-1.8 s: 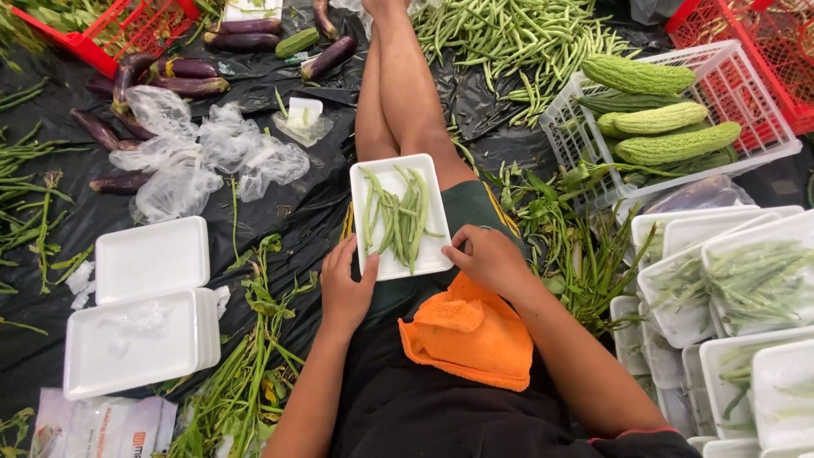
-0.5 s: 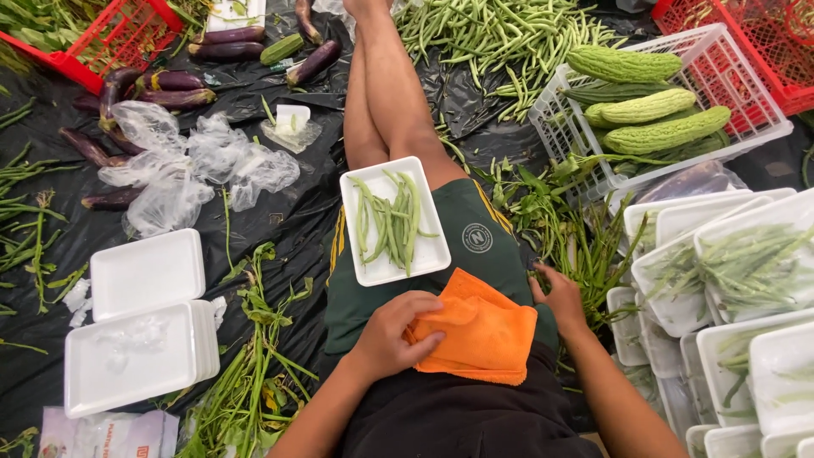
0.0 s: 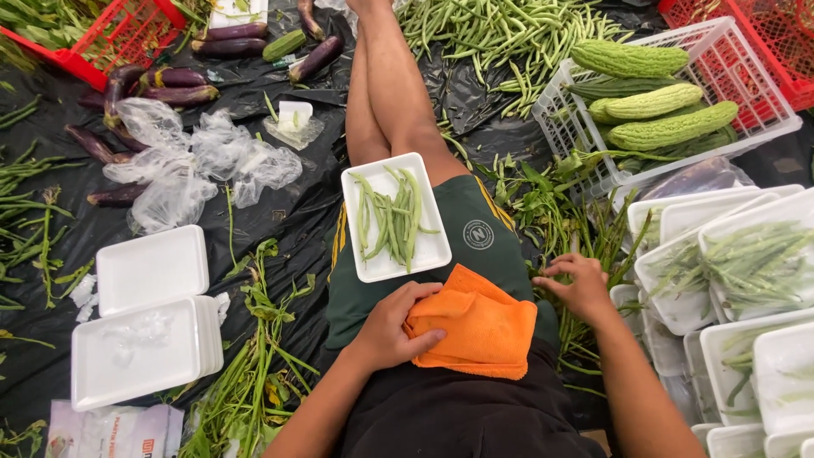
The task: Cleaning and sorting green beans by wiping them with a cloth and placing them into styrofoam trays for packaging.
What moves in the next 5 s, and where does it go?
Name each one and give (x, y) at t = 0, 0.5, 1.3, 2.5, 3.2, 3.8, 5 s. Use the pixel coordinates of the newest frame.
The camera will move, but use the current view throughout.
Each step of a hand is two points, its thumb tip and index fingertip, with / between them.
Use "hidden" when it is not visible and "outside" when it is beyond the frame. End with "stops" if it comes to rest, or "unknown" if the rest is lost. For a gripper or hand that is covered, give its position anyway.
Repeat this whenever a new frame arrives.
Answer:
orange cloth: (473, 326) (481, 330) (470, 335) (460, 327) (464, 326) (458, 334) (456, 336)
single green bean: hidden (563, 255) hidden (446, 306) (553, 262) (448, 300) (429, 326)
left hand: (445, 334)/(440, 293) (459, 325)/(448, 323) (462, 329)/(453, 327) (410, 279)/(435, 300) (427, 298)/(440, 290) (436, 296)/(442, 298) (435, 306)/(435, 297)
right hand: (537, 276)/(544, 275) (607, 245)/(608, 246) (469, 309)/(463, 308) (460, 307)/(456, 301) (536, 276)/(529, 270) (439, 315)/(447, 293) (435, 296)/(445, 299)

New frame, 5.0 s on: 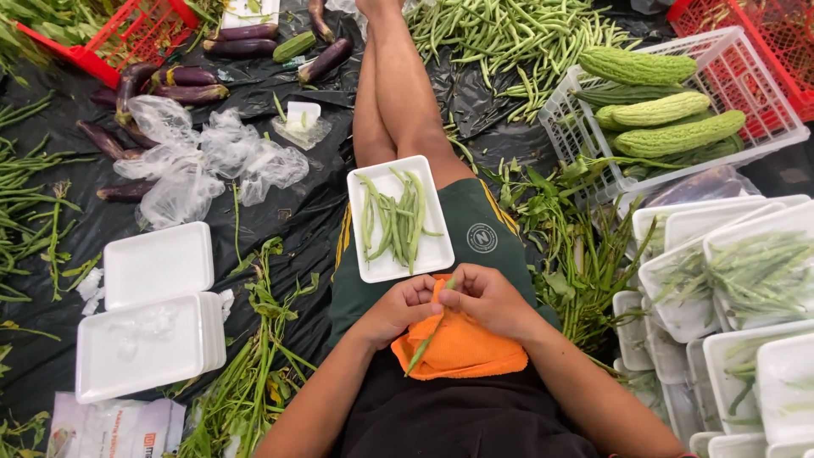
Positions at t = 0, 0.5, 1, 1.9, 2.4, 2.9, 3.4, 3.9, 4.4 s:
single green bean: (432, 326) (468, 290) (456, 321) (484, 289) (541, 242) (429, 336) (480, 299) (489, 296) (489, 330)
left hand: (439, 306)/(440, 297) (444, 316)/(445, 302) (434, 291)/(446, 293) (441, 318)/(450, 305) (436, 311)/(449, 295) (440, 314)/(457, 296) (448, 326)/(461, 297) (449, 325)/(460, 302) (440, 310)/(453, 295)
right hand: (440, 296)/(449, 300) (506, 251)/(504, 254) (487, 320)/(482, 310) (506, 282)/(493, 282) (567, 261)/(562, 250) (466, 311)/(462, 312) (496, 286)/(491, 283) (514, 273)/(500, 280) (519, 322)/(505, 317)

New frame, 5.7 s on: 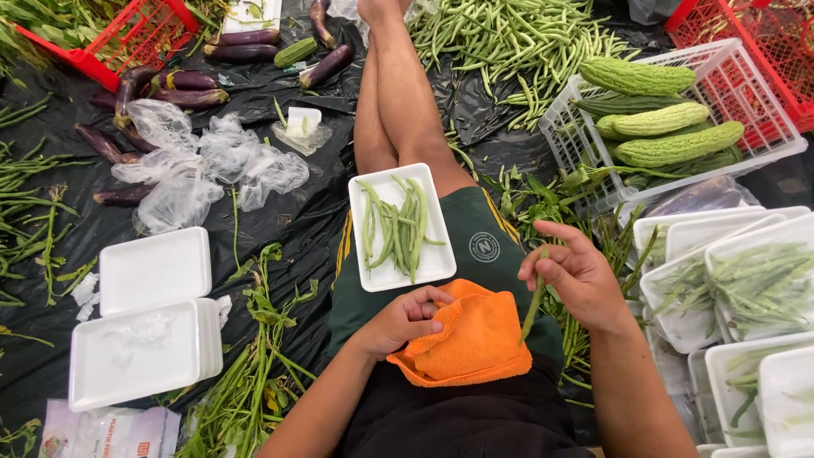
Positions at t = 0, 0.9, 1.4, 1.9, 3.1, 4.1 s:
single green bean: (535, 298) (483, 295) (509, 294) (491, 305) (501, 319) (545, 315)
left hand: (439, 326)/(450, 301) (440, 323)/(445, 303) (441, 317)/(443, 298) (458, 314)/(458, 311) (461, 323)/(458, 328) (449, 314)/(447, 324)
right hand: (542, 261)/(535, 221) (469, 303)/(476, 305) (497, 299)/(490, 285) (483, 311)/(473, 302) (494, 321)/(487, 317) (533, 319)/(524, 308)

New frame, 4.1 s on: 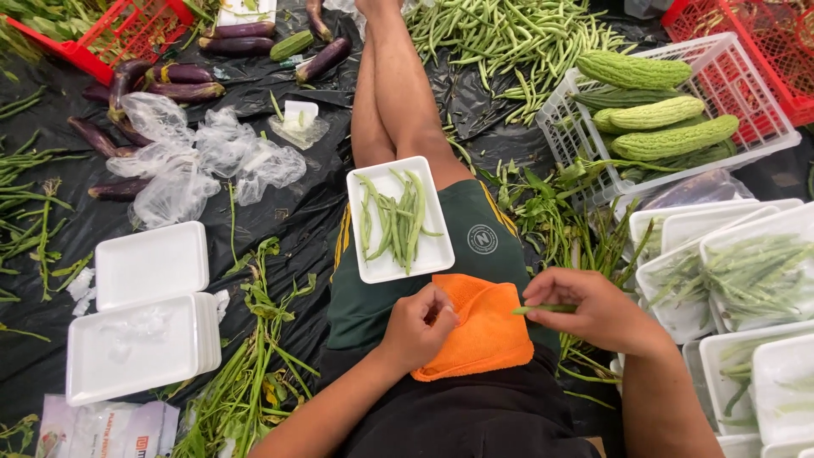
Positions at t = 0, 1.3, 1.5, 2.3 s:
single green bean: (544, 309) (394, 216) hidden hidden
left hand: (449, 308)/(447, 318) (420, 302)/(426, 304) (420, 300)/(425, 306) (409, 296)/(415, 303)
right hand: (533, 313)/(523, 302) (395, 218)/(379, 193) (384, 224)/(368, 196) (412, 217)/(406, 205)

